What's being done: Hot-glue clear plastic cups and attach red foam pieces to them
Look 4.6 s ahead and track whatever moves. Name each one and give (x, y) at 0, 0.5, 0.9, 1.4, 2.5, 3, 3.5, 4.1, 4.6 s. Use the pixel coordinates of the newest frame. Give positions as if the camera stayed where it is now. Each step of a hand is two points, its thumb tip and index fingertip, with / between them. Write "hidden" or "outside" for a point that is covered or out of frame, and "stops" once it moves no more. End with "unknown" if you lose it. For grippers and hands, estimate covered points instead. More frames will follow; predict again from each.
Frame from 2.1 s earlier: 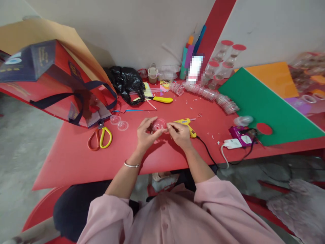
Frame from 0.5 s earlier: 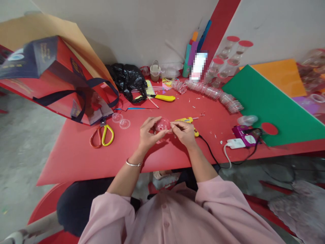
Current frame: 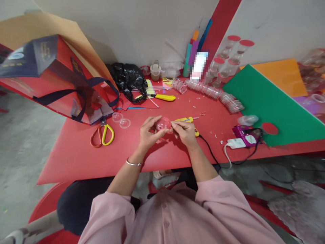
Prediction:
clear plastic cup piece: (163, 125) (162, 125) (162, 125) (162, 125) (154, 120) (154, 120) (157, 122) stops
yellow hot glue gun: (189, 121) (189, 121) (189, 121) (189, 121) (185, 123) (196, 119) (185, 119) (182, 120) (181, 120)
left hand: (168, 130)/(162, 117) (166, 128)/(161, 117) (166, 129)/(161, 117) (167, 129)/(160, 117) (160, 122)/(154, 114) (161, 124)/(152, 117) (165, 127)/(156, 121) stops
right hand: (173, 124)/(168, 125) (171, 125)/(166, 125) (172, 124)/(167, 126) (171, 124)/(167, 127) (191, 131)/(194, 122) (194, 130)/(195, 127) (186, 126)/(187, 126) (183, 126)/(184, 125) (182, 126)/(184, 126)

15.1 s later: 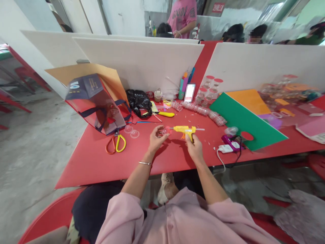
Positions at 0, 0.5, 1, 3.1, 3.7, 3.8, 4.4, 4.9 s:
right hand: (187, 135)/(186, 138) (187, 135)/(186, 138) (188, 135)/(187, 138) (178, 140)/(176, 136) (188, 140)/(190, 133) (188, 140)/(188, 134) (185, 133)/(186, 134) (183, 131)/(184, 132)

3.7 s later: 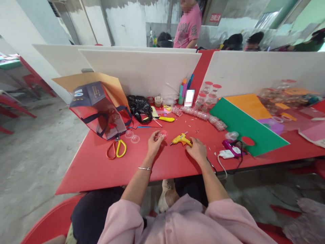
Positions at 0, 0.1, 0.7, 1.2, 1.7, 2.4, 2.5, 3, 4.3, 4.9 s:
yellow hot glue gun: (181, 139) (181, 139) (188, 131) (183, 132) (181, 135) (181, 136) (181, 135) (181, 135) (182, 135) (184, 133)
right hand: (189, 145)/(190, 138) (188, 145)/(188, 139) (185, 139)/(186, 139) (183, 136)/(184, 137) (180, 140)/(184, 138) (180, 140)/(184, 139) (180, 140)/(184, 139) (180, 140)/(184, 139) (181, 139)/(184, 138) (183, 138)/(186, 137)

